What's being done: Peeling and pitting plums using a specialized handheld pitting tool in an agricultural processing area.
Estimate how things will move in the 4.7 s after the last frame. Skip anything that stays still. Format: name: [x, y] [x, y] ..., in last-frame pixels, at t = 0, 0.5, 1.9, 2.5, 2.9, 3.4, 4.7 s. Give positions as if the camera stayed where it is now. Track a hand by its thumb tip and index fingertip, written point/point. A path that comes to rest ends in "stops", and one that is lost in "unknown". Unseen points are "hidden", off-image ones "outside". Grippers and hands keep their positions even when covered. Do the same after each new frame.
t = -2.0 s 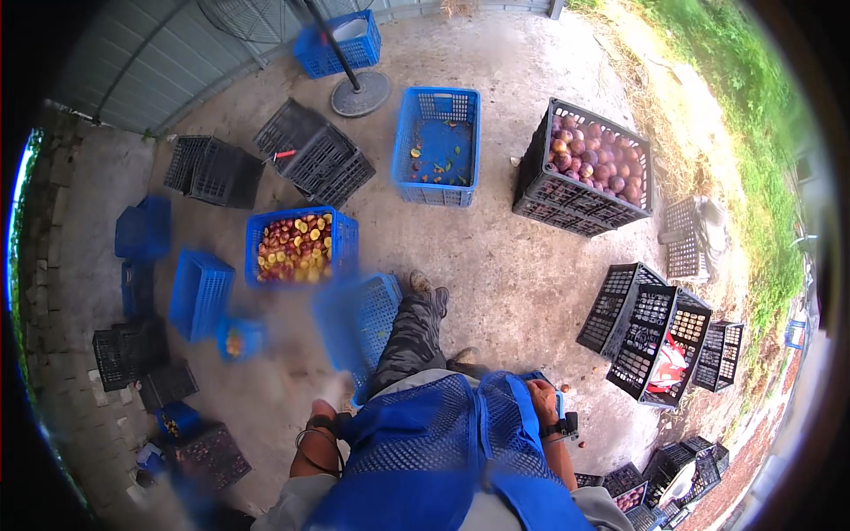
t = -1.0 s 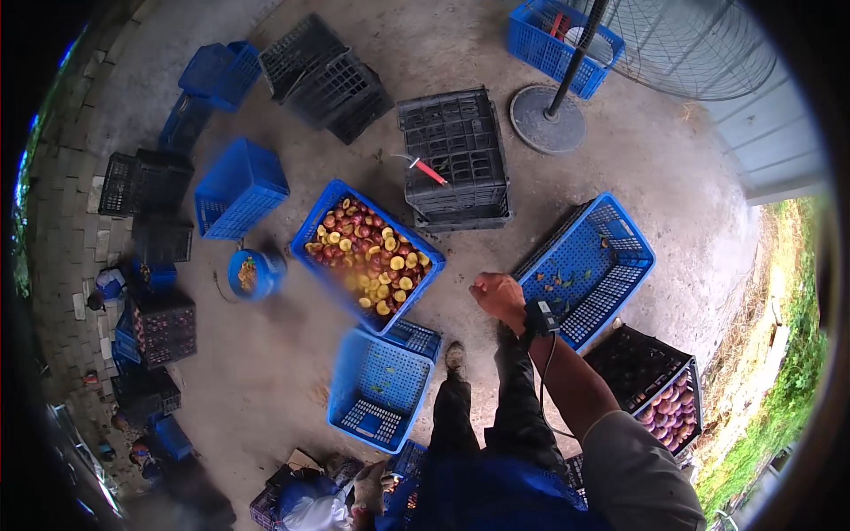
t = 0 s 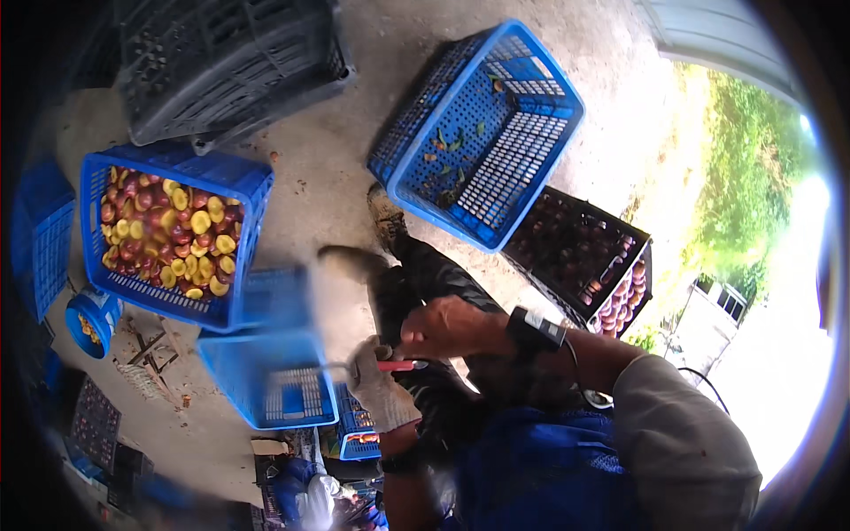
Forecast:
red-handled curved pitting knife: [382, 365] [372, 377] hidden [366, 387] [365, 410] outside [475, 378]
empty black plastic crate: [226, 60] [226, 60] [226, 60] [255, 9] outside [315, 358] [414, 313]
left hand: [375, 381]/[360, 365] [365, 388]/[340, 365] [315, 321]/[277, 320] [306, 297]/[285, 303] [357, 381]/[354, 381] [371, 492]/[368, 476] [475, 353]/[467, 350]
right hand: [412, 352]/[419, 342] [439, 144]/[443, 146] [413, 161]/[412, 151] outside unknown

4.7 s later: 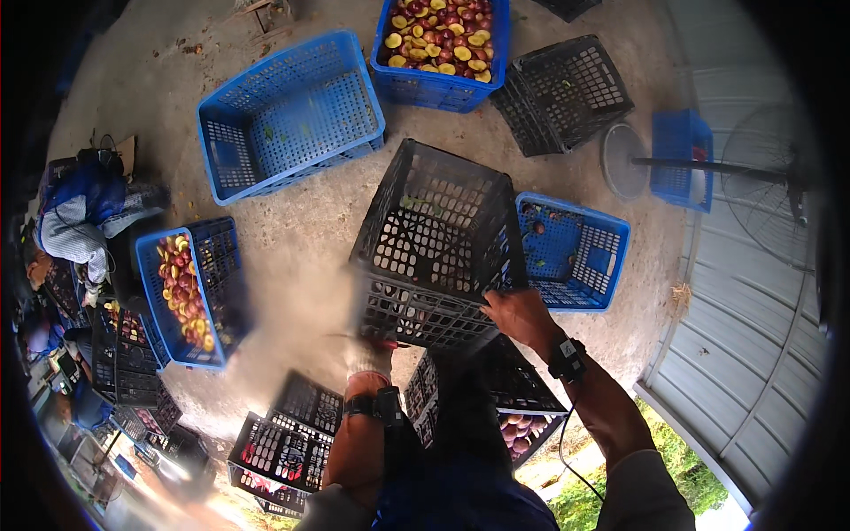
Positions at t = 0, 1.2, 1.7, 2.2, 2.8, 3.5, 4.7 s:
red-handled curved pitting knife: [381, 344] [389, 336] [396, 295] [330, 349] [304, 316] [398, 306] hidden
empty black plastic crate: [438, 246] [459, 247] [467, 194] [464, 178] stops
left hand: [387, 341]/[381, 334] [388, 307]/[395, 301] [388, 274]/[398, 270] [325, 320]/[336, 318] [295, 277]/[305, 278] [362, 296]/[371, 300] [263, 261]/[265, 265]
right hand: [489, 315]/[500, 310] [503, 302]/[508, 296] [520, 244]/[527, 240] [467, 355]/[468, 351] [517, 389]/[514, 388] [427, 372]/[432, 362] [503, 353]/[501, 358]

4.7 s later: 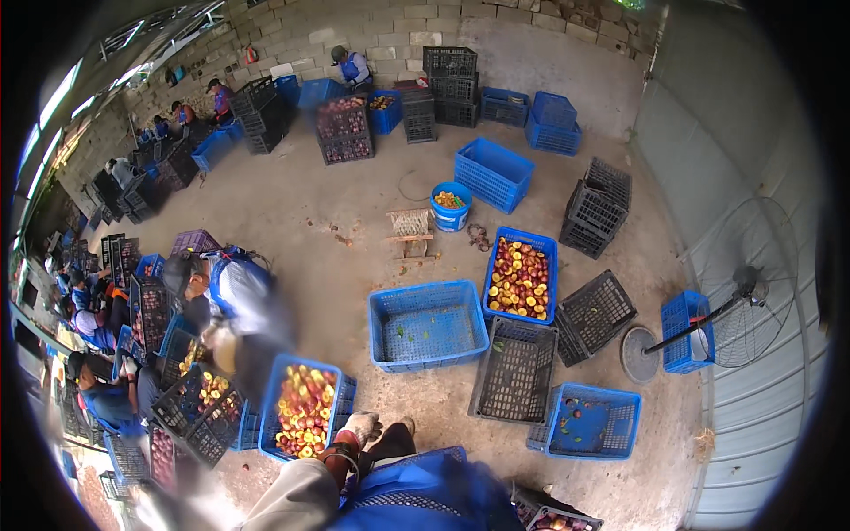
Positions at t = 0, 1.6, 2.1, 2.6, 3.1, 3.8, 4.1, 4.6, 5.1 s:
black crate of whole plums: [551, 518] [551, 518] [551, 518] [551, 518] outside outside stops
left hand: [367, 415]/[368, 418] outside outside outside outside/[576, 521] outside/[564, 528] outside/[565, 530] outside/[567, 529] [567, 518]/[562, 513]
right hand: [535, 504]/[533, 510] outside outside outside outside outside outside outside outside

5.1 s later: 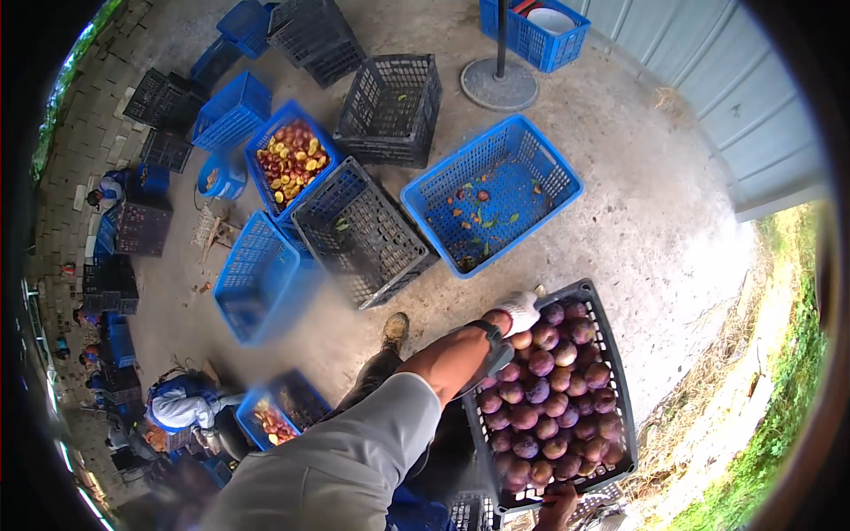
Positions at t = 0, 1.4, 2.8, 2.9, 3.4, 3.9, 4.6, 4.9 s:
red-handled curved pitting knife: hidden [246, 250] [258, 239] [256, 236] hidden hidden [443, 473] [368, 424]
black crate of whole plums: [550, 396] [256, 314] [230, 275] [232, 275] [238, 275] [252, 276] stops
left hand: [542, 316]/[536, 311] [277, 388]/[280, 381] [247, 293]/[250, 296] [248, 293]/[253, 294] [252, 284]/[258, 284] [274, 375]/[279, 376] [304, 392]/[311, 396] [380, 411]/[388, 412]
right hand: [555, 492]/[554, 495] [253, 252]/[262, 252] [258, 248]/[262, 242] [256, 245]/[260, 239] [362, 330]/[369, 333] [456, 445]/[462, 448] [427, 480]/[426, 481] [365, 453]/[377, 441]

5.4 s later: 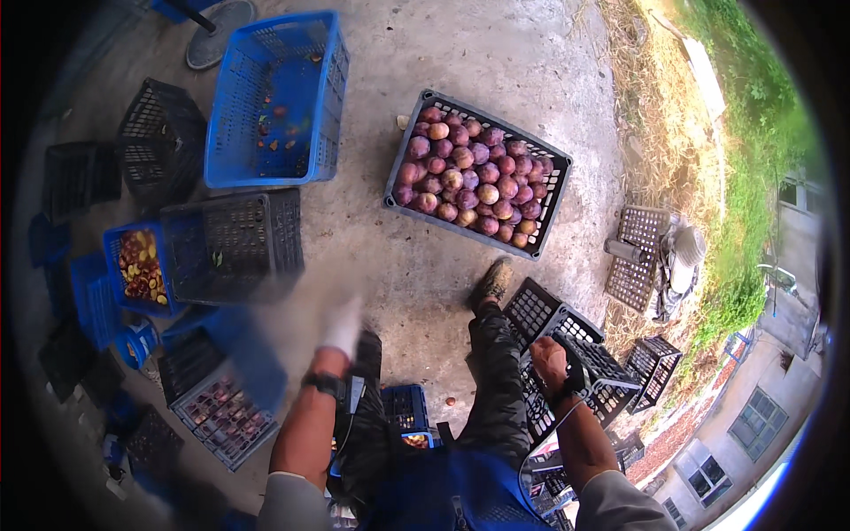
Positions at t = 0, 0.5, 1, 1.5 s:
red-handled curved pitting knife: [365, 261] [383, 160] [395, 147] [375, 198]
black crate of whole plums: [478, 174] [468, 182] [475, 181] [447, 226]
left hand: [360, 290]/[357, 294] [400, 163]/[386, 166] [406, 162]/[399, 159] [381, 209]/[377, 206]
right hand: [535, 347]/[540, 346] [554, 193]/[554, 204] [567, 197]/[561, 204] [543, 245]/[533, 254]

